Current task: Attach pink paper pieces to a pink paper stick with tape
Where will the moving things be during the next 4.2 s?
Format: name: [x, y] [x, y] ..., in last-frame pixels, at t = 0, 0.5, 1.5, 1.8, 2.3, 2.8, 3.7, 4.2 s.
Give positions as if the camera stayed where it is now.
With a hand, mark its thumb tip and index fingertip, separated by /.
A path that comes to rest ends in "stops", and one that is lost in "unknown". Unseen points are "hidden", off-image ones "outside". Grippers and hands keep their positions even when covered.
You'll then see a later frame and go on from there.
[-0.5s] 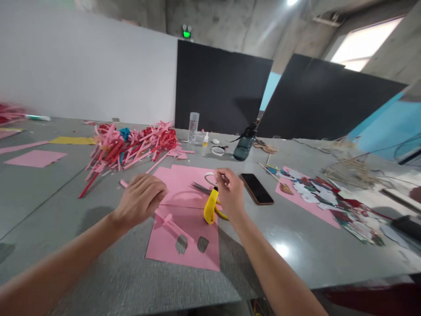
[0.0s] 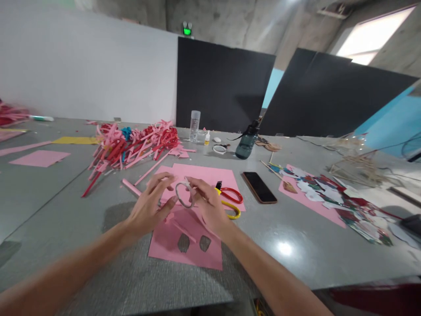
pink paper stick: [168, 218] [168, 218] [168, 218] [168, 218] [168, 218] [168, 218] [168, 218] [164, 203]
thin white tape roll: [185, 195] [183, 188] [182, 190] [174, 189] [171, 199] [164, 184] [158, 188] [158, 188]
left hand: [174, 196]/[178, 179] [183, 201]/[171, 174] [177, 196]/[173, 179] [175, 198]/[175, 182] [177, 201]/[179, 185] [163, 177]/[148, 166] [165, 226]/[179, 186] [168, 208]/[179, 180]
right hand: [191, 190]/[184, 179] [186, 200]/[179, 187] [187, 193]/[192, 179] [187, 200]/[184, 194] [188, 202]/[182, 202] [197, 202]/[185, 208] [195, 187]/[197, 183] [197, 185]/[199, 182]

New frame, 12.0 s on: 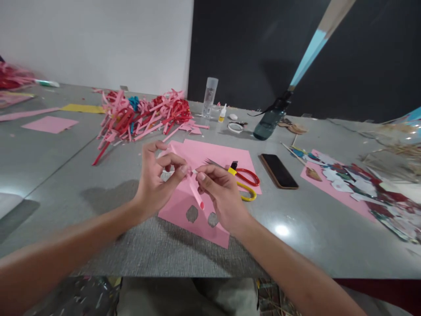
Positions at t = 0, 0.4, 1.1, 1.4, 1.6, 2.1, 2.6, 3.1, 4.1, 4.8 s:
pink paper stick: [189, 176] [191, 178] [188, 181] [187, 182] [185, 181] [186, 182] [184, 177] [186, 180] [194, 184] [193, 185]
small strip of white tape: [190, 172] [193, 173] [189, 176] [188, 177] [187, 175] [187, 177] [188, 180] [192, 179] stops
left hand: [188, 167]/[181, 167] [188, 170]/[182, 165] [189, 172]/[179, 167] [188, 172]/[173, 161] [188, 171]/[172, 162] [185, 174]/[172, 164] [186, 181]/[173, 175] [188, 181]/[171, 173] [192, 177]/[183, 168] [192, 181]/[181, 166]
right hand: [196, 173]/[197, 173] [197, 175]/[196, 173] [191, 178]/[191, 177] [189, 179]/[190, 176] [192, 179]/[190, 174] [193, 180]/[191, 176] [192, 182]/[187, 183] [201, 181]/[196, 181] [198, 182]/[204, 181] [197, 183]/[202, 180]

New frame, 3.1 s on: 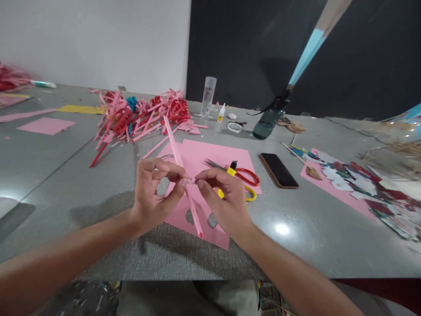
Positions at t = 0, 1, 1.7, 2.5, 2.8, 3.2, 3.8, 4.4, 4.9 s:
pink paper stick: [185, 181] [192, 185] [191, 186] [191, 188] [201, 173] [204, 167] [192, 178] [191, 182] [197, 175]
small strip of white tape: [190, 180] [193, 180] [191, 181] [191, 181] [197, 166] [201, 161] [192, 172] [191, 175] [197, 169]
left hand: [187, 182]/[169, 174] [190, 178]/[181, 169] [191, 182]/[179, 167] [190, 179]/[177, 165] [184, 176]/[174, 164] [188, 179]/[181, 165] [188, 177]/[180, 161] [186, 172]/[172, 157] [180, 168]/[176, 154]
right hand: [200, 182]/[194, 182] [197, 183]/[203, 181] [196, 184]/[201, 181] [191, 183]/[198, 189] [201, 172]/[203, 175] [203, 171]/[206, 171] [193, 177]/[199, 179] [191, 179]/[197, 182] [198, 171]/[204, 174]

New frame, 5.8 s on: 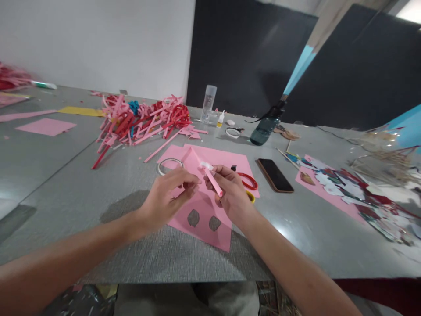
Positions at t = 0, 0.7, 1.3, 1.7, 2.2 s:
left hand: [196, 185]/[199, 188] [196, 185]/[198, 188] [194, 177]/[193, 173] stops

